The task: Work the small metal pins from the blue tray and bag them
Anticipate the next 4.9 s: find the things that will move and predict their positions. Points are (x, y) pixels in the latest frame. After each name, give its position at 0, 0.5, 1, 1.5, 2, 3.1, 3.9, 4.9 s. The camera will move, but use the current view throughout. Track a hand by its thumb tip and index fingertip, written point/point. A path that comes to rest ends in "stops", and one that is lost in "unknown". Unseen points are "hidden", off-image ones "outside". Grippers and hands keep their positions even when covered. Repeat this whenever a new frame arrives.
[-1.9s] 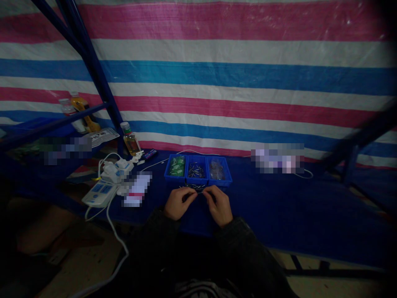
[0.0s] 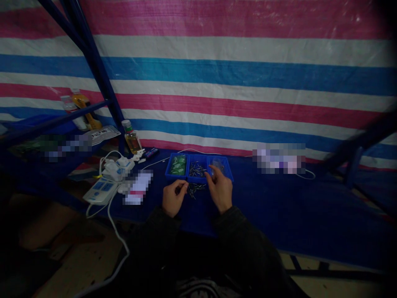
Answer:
left hand: (188, 185)/(188, 186) (191, 187)/(192, 189) (195, 192)/(196, 191) (199, 197)/(200, 197) stops
right hand: (208, 173)/(209, 169) (208, 190)/(206, 192) (203, 193)/(200, 196) (203, 195)/(198, 194) (202, 194)/(198, 195) (203, 194)/(200, 196) stops

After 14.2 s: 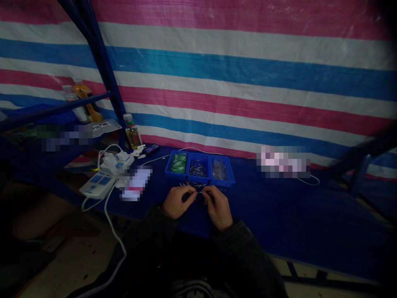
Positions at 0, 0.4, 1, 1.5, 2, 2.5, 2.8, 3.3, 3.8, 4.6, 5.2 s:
left hand: (197, 194)/(197, 198) (191, 189)/(193, 192) (181, 188)/(183, 183) (180, 189)/(181, 189) (188, 190)/(189, 190) (191, 194)/(192, 194) (192, 197)/(194, 196) (196, 195)/(198, 196) stops
right hand: (206, 193)/(202, 195) (212, 189)/(210, 193) (209, 183)/(205, 182) (204, 191)/(201, 192) (200, 193)/(198, 190) (200, 194)/(198, 187) (201, 194)/(198, 195) (202, 195)/(197, 192) (202, 195)/(198, 196) stops

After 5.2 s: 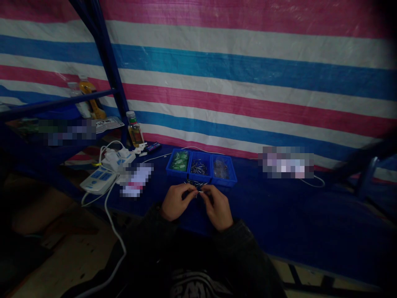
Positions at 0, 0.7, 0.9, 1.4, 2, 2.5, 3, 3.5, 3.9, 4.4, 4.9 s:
right hand: (203, 194)/(200, 192) (209, 188)/(208, 198) (209, 189)/(207, 197) (206, 193)/(202, 196) (204, 194)/(199, 196) (202, 193)/(200, 197) (204, 194)/(199, 195) (204, 193)/(202, 196) (204, 193)/(200, 194) (203, 194)/(200, 190) (204, 193)/(201, 197)

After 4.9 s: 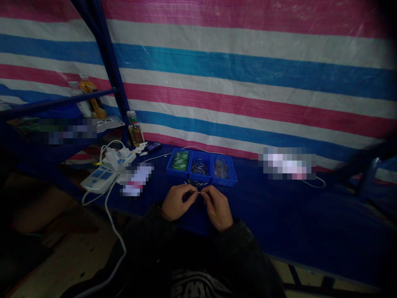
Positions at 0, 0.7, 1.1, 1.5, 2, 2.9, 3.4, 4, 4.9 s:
small metal pin: (199, 192) (200, 191) (200, 192) (200, 192) (203, 184) hidden hidden hidden hidden
left hand: (198, 194)/(198, 197) (198, 194)/(198, 198) (197, 194)/(198, 197) (198, 194)/(199, 197) (193, 188)/(194, 192) (186, 188)/(188, 180) (186, 190)/(190, 181) (195, 191)/(198, 186) (199, 198)/(199, 202)
right hand: (204, 193)/(201, 197) (203, 194)/(201, 192) (203, 194)/(201, 195) (204, 193)/(203, 199) (213, 183)/(209, 185) (208, 189)/(205, 188) (208, 194)/(205, 196) (208, 193)/(204, 194) (204, 197)/(199, 197)

